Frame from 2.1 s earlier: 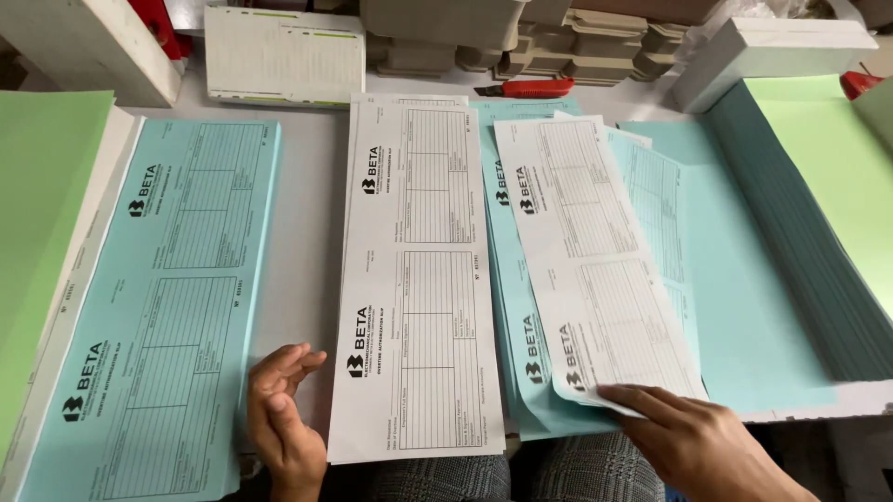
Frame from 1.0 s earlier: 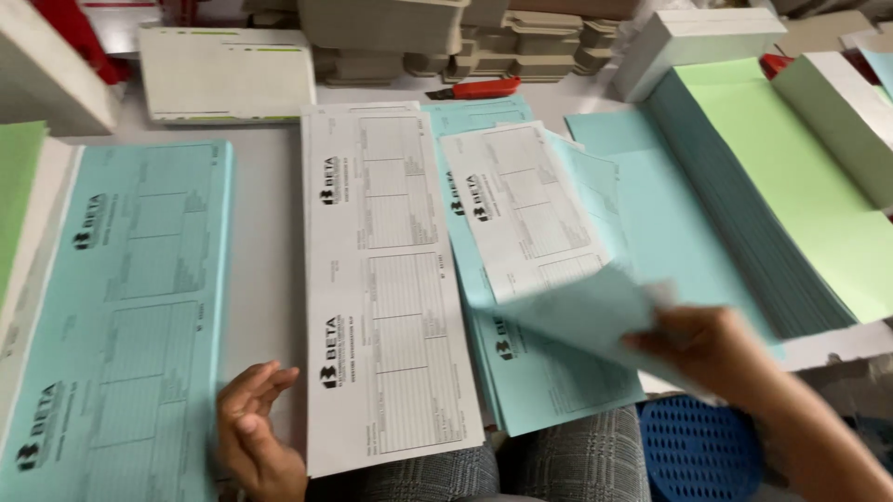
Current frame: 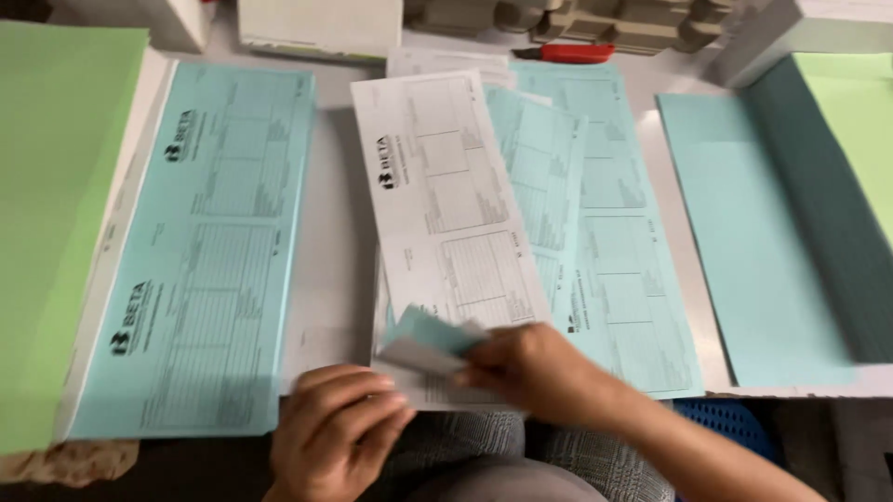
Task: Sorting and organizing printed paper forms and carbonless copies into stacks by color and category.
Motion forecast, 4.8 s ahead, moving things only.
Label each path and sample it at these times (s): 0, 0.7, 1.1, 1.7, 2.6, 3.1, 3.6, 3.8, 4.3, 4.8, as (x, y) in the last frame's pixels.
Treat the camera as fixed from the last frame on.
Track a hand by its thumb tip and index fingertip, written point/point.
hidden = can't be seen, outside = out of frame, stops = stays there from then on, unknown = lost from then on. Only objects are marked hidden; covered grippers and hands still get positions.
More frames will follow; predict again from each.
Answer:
fanned bundle of white and blue forms: (460, 230) (597, 231) (624, 249) (559, 220) (631, 238) (679, 202) (541, 187) (600, 229) (625, 227) (713, 183)
left hand: (405, 403)/(386, 386) (437, 412)/(438, 393) (432, 400)/(425, 390) (460, 392)/(458, 379) (435, 407)/(436, 391) (442, 389)/(456, 376) (476, 415)/(464, 371) (450, 419)/(447, 378) (438, 406)/(438, 394) (448, 381)/(459, 368)
right hand: (460, 382)/(464, 376) (654, 422)/(642, 386) (673, 408)/(661, 394) (494, 415)/(500, 374) (651, 412)/(638, 398) (724, 285)/(718, 226) (626, 306)/(620, 276) (659, 360)/(652, 345) (647, 397)/(636, 379) (804, 247)/(813, 212)

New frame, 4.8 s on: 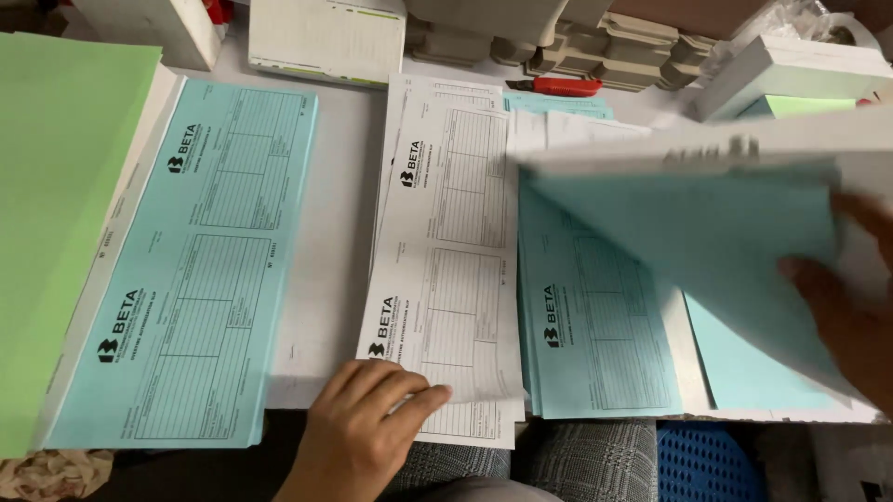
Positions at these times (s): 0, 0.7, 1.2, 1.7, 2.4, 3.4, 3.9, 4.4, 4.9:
fanned bundle of white and blue forms: (684, 216) (524, 220) (599, 267) (630, 239) (509, 241) (585, 257) (592, 252) (521, 150) (496, 228)
left hand: (426, 401)/(437, 389) (481, 452)/(479, 393) (425, 422)/(425, 405) (426, 423)/(428, 410) (469, 427)/(458, 388) (435, 415)/(420, 403) (438, 414)/(426, 401) (442, 403)/(430, 392) (444, 410)/(431, 391)
right hand: (767, 280)/(775, 247) (649, 326)/(623, 295) (621, 431)/(617, 402) (727, 338)/(717, 319) (605, 354)/(583, 314) (623, 410)/(617, 392) (671, 321)/(668, 311) (616, 279)/(596, 208) (554, 333)/(515, 307)

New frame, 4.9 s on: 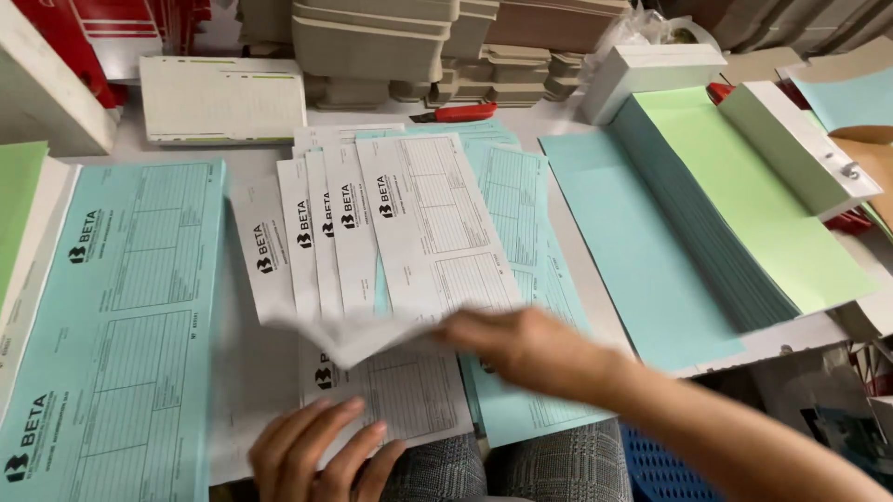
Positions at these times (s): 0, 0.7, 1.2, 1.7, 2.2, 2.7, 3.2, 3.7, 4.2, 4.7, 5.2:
fanned bundle of white and blue forms: (405, 258) (494, 266) (438, 236) (370, 199) (509, 257) (504, 241) (489, 256) (471, 259) (641, 257) (649, 251) (649, 251)
small crumpled white tube: (850, 172) (850, 172) (850, 172) (850, 172) (850, 172) (850, 172) (850, 172) (850, 172) (850, 172) (850, 172) (793, 251)
left hand: (395, 446)/(377, 429) (396, 430)/(388, 400) (344, 235)/(253, 188) (145, 210)/(57, 185) (322, 340)/(249, 244) (327, 305)/(263, 239) (320, 303)/(250, 238) (316, 288)/(286, 253) (557, 165)/(565, 94) (596, 281)/(602, 252) (643, 288)/(649, 260)
right hand: (481, 344)/(437, 328) (573, 397)/(560, 386) unknown

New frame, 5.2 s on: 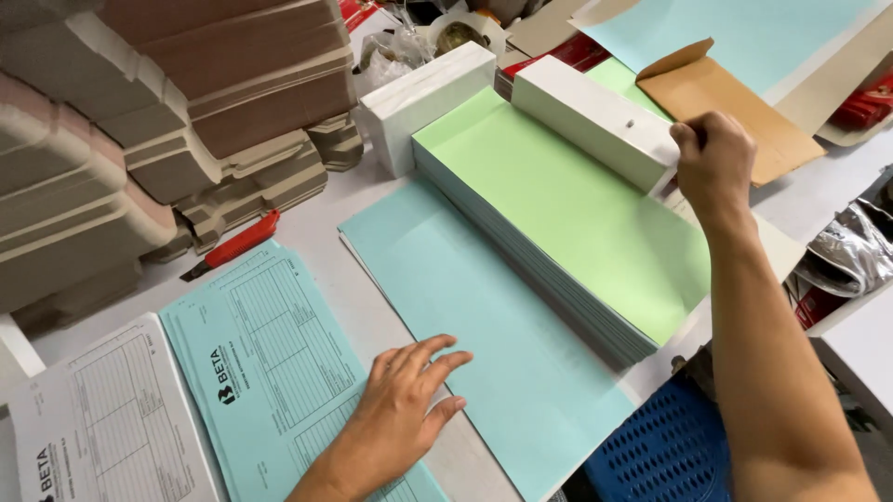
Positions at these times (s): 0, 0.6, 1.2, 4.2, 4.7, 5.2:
small crumpled white tube: (606, 279) outside outside hidden outside outside
left hand: (462, 405)/(463, 359) outside outside outside outside outside
right hand: (678, 125)/(687, 133) outside outside (658, 466)/(641, 473) outside outside

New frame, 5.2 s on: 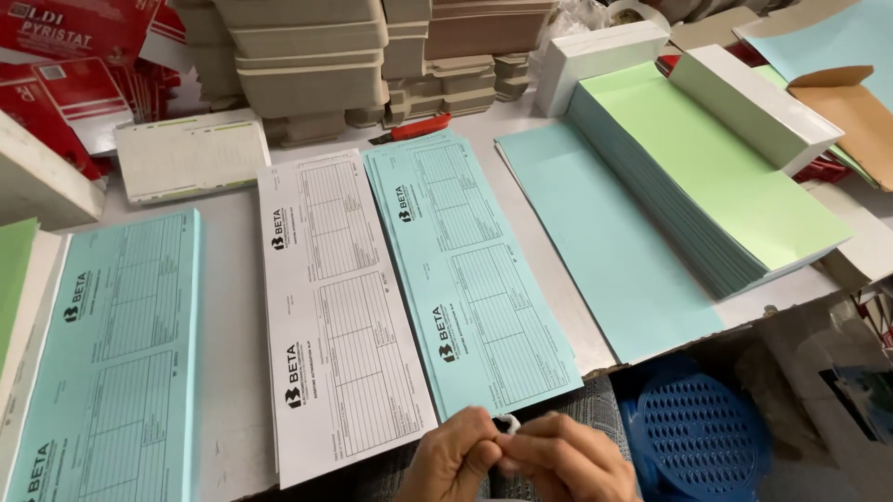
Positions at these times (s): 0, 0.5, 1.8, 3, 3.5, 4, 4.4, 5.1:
small crumpled white tube: (508, 423) hidden (520, 443) (495, 452) hidden hidden hidden (541, 428)
left hand: (498, 445)/(499, 460) (506, 450)/(522, 423) (518, 446)/(530, 434) (495, 458)/(475, 490) (482, 419)/(506, 402) (494, 406)/(497, 351) (498, 412)/(501, 343) (527, 445)/(535, 400)
right hand: (504, 446)/(508, 438) (502, 446)/(526, 444) (641, 383)/(621, 380) (709, 371)/(774, 370) (486, 447)/(475, 406) (494, 421)/(495, 395) (511, 430)/(496, 397) (547, 419)/(548, 394)

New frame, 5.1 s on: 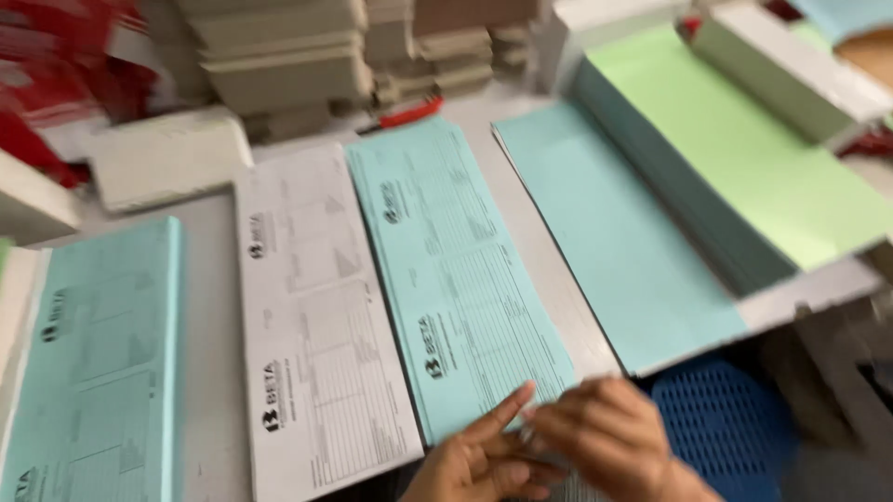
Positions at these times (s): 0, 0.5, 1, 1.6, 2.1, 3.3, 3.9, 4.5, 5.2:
small crumpled white tube: (530, 438) (700, 211) (832, 34) (832, 34) (832, 34) (832, 34) (832, 34) (832, 34) hidden
thin set of white and blue forms: hidden hidden hidden hidden (283, 333) (389, 273) (482, 256) (271, 289) (428, 266)
left hand: (517, 456)/(526, 403) (506, 410)/(502, 423) (491, 370)/(498, 384) (440, 395)/(452, 320) outside (349, 494)/(333, 434) (342, 489)/(343, 467) (321, 468)/(309, 444) (367, 475)/(361, 461)

